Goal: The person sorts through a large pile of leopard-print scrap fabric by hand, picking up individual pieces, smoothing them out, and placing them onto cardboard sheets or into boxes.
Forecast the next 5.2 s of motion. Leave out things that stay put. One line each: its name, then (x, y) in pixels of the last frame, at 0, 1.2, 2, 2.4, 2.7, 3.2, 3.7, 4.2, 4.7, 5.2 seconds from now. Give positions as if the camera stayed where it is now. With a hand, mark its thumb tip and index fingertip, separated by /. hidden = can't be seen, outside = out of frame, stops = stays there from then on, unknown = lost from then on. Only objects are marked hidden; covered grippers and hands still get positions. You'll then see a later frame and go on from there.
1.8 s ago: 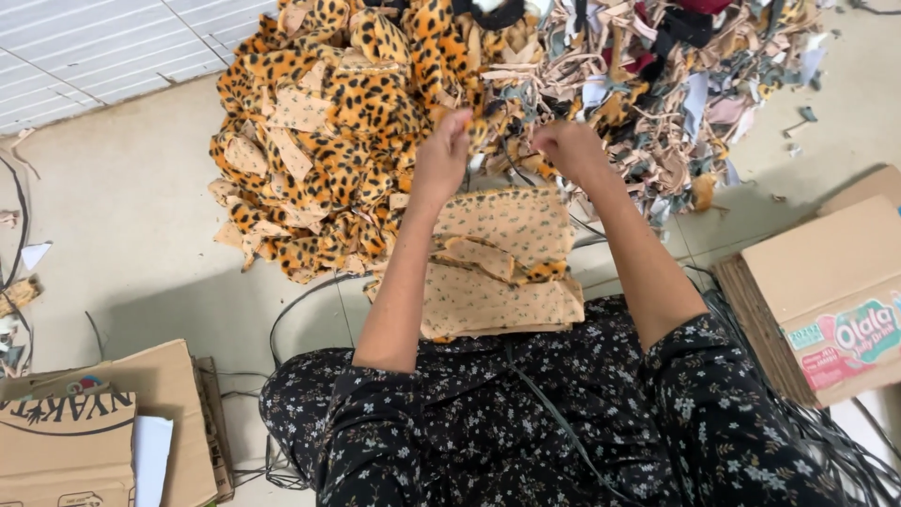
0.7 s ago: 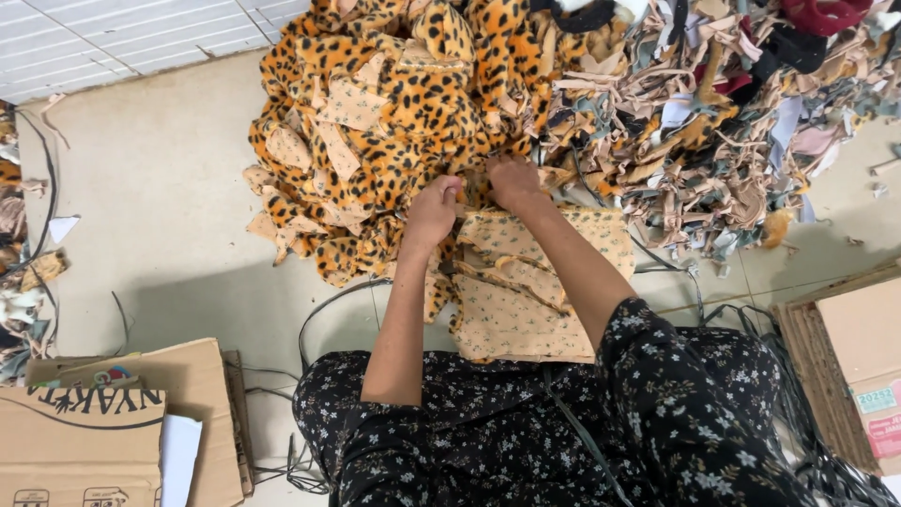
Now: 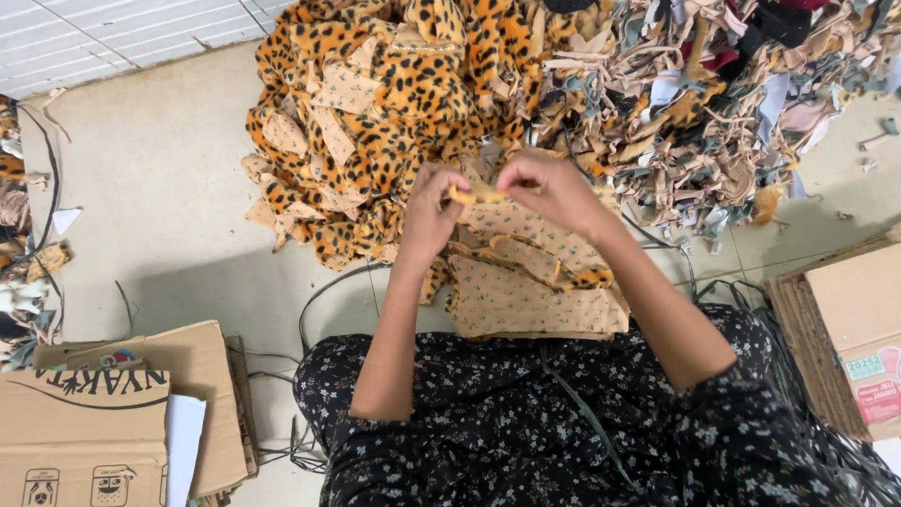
small beige-backed spotted scrap: (479, 190) (467, 234) hidden hidden hidden (465, 239) stops
bunch of beige, grey and pale blue trimmings: hidden hidden hidden hidden hidden (722, 170) (752, 141) (717, 169) (727, 137) (712, 158)
left hand: (466, 196)/(467, 190) (454, 242)/(454, 239) (499, 246)/(481, 221) (527, 261)/(511, 224) (528, 258)/(514, 221) (699, 192)/(702, 153) (731, 150)/(712, 133) (678, 168)/(671, 149) (742, 129)/(714, 134) (728, 132)/(690, 123)
right hand: (507, 195)/(501, 191) (497, 237)/(499, 233) (531, 249)/(531, 218) (521, 253)/(524, 216) (528, 249)/(530, 212) (704, 174)/(770, 123) (736, 155)/(758, 127) (725, 158)/(735, 152) (727, 129)/(743, 96) (687, 194)/(701, 153)

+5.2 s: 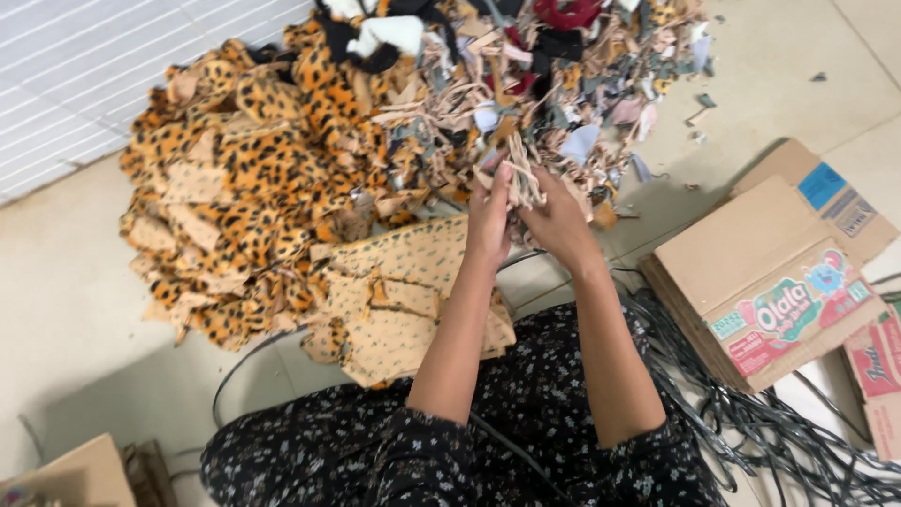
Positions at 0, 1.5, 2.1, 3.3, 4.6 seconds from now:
bunch of beige, grey and pale blue trimmings: (520, 179) (395, 286) (405, 286) (405, 286) hidden
bunch of pinkish-beige fabric strips: hidden (545, 208) (552, 188) (485, 185) (436, 274)
left hand: (514, 157)/(501, 149) (433, 287)/(400, 254) (544, 203)/(530, 191) (449, 157)/(497, 153) (405, 262)/(403, 259)
right hand: (519, 212)/(521, 173) (412, 288)/(412, 251) (558, 196)/(585, 171) (488, 184)/(475, 165) (416, 267)/(404, 265)

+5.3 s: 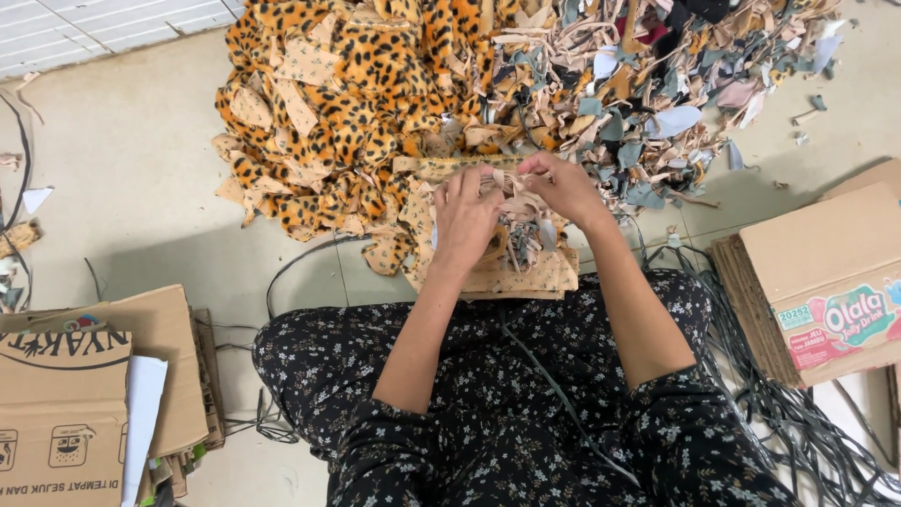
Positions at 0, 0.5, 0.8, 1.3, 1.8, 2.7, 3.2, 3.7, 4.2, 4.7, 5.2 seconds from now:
bunch of pinkish-beige fabric strips: (518, 214) (505, 213) (510, 216) (507, 211) (504, 203) (486, 200) stops
rounded leopard-print piece: (386, 252) (386, 252) (386, 252) (386, 252) (386, 252) (386, 252) (386, 252) (386, 252) (386, 252) (392, 241) (375, 194)
left hand: (497, 211)/(498, 207) (491, 218)/(486, 219) (493, 206)/(489, 206) (488, 216)/(462, 205) (477, 223)/(467, 211) (490, 210)/(482, 175) (486, 207)/(474, 175) (487, 208)/(459, 169) (486, 204)/(458, 173) (422, 252)/(402, 238) (371, 196)/(355, 181)
right hand: (521, 184)/(516, 171) (506, 220)/(500, 202) (502, 212)/(504, 205) (530, 207)/(531, 200) (504, 228)/(503, 221) (500, 205)/(504, 172) (490, 208)/(488, 177) (490, 210)/(487, 180) (488, 204)/(487, 173) (406, 215)/(403, 222) (399, 173)/(395, 165)

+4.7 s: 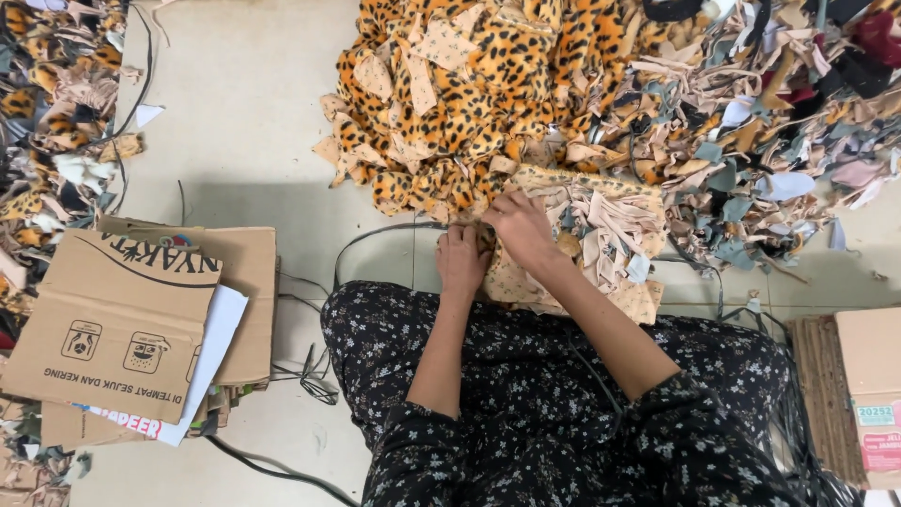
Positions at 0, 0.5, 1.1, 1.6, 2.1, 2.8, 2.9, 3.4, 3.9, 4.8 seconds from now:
rounded leopard-print piece: (472, 237) (487, 190) (625, 256) (592, 249) (601, 235) stops
leopard-print scrap: hidden hidden hidden (588, 155) (588, 155) (588, 155) (578, 158) (577, 119) (593, 82) (593, 215)
left hand: (490, 253)/(474, 235) (477, 189)/(456, 171) (608, 241)/(636, 217) (567, 237)/(549, 215) (587, 244)/(576, 204) (588, 214)/(572, 185) (597, 215)/(580, 186) (594, 228)/(579, 198) (597, 214)/(583, 191) (572, 205)/(561, 183)
right hand: (491, 215)/(487, 220) (512, 174)/(502, 165) (635, 205)/(606, 199) (611, 225)/(622, 214) (566, 234)/(576, 201) (593, 178)/(592, 166) (579, 168)/(577, 168) (572, 136)/(564, 146) (602, 85)/(594, 76) (597, 211)/(600, 192)

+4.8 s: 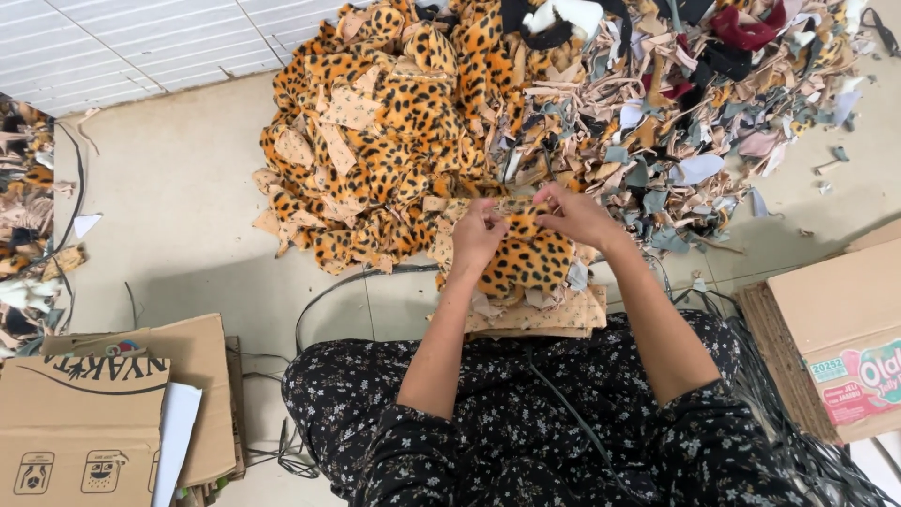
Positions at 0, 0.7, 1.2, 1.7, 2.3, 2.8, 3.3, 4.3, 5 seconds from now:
short leopard-print piece: hidden hidden hidden (416, 178) (432, 176) (474, 242) (476, 265) stops
long leopard-print strip: hidden hidden hidden hidden hidden hidden hidden (417, 213) (426, 189)
left hand: (511, 225)/(497, 206) (522, 247)/(502, 219) (521, 248)/(499, 218) (447, 212)/(429, 201) (446, 202)/(441, 206) (460, 251)/(465, 270) (503, 252)/(476, 223) (423, 249)/(404, 239) (438, 217)/(423, 213)
right hand: (533, 227)/(534, 207) (514, 245)/(509, 213) (509, 242)/(509, 214) (417, 190)/(423, 160) (468, 162)/(466, 153) (479, 212)/(481, 208) (491, 235)/(487, 210) (429, 229)/(422, 222) (443, 183)/(437, 162)

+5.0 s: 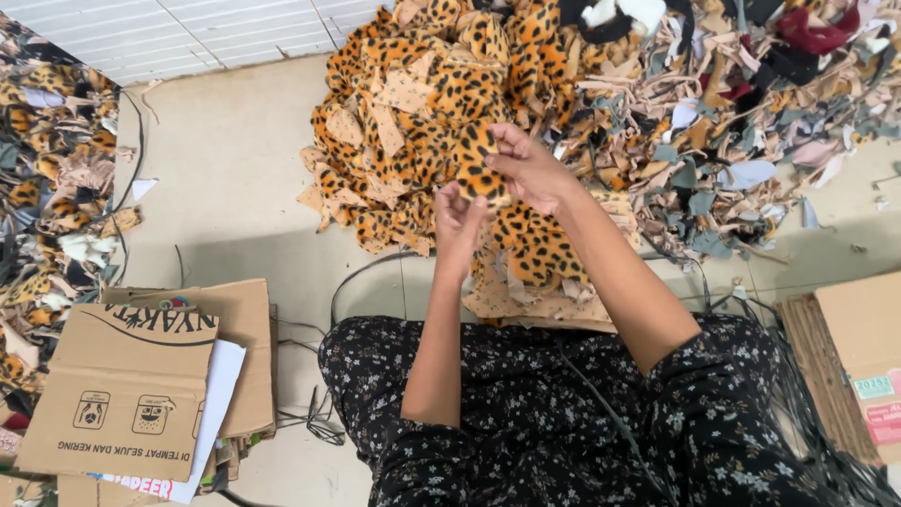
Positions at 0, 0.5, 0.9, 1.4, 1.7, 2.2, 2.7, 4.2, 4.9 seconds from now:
long leopard-print strip: (477, 163) (501, 249) (506, 248) (513, 235) (513, 235) (496, 250) (499, 246) (488, 235) (489, 243)
left hand: (484, 194)/(469, 189) (501, 271)/(494, 269) (498, 277)/(486, 269) (531, 249)/(509, 219) (531, 220)/(514, 191) (471, 246)/(462, 238) (495, 261)/(483, 270) (496, 245)/(483, 243) (489, 295)/(472, 307)
right hand: (490, 162)/(486, 141) (507, 215)/(483, 195) (505, 192)/(491, 197) (520, 200)/(516, 181) (544, 228)/(541, 200) (484, 203)/(486, 191) (490, 194)/(498, 181) (477, 174)/(471, 169) (484, 179)/(480, 164)

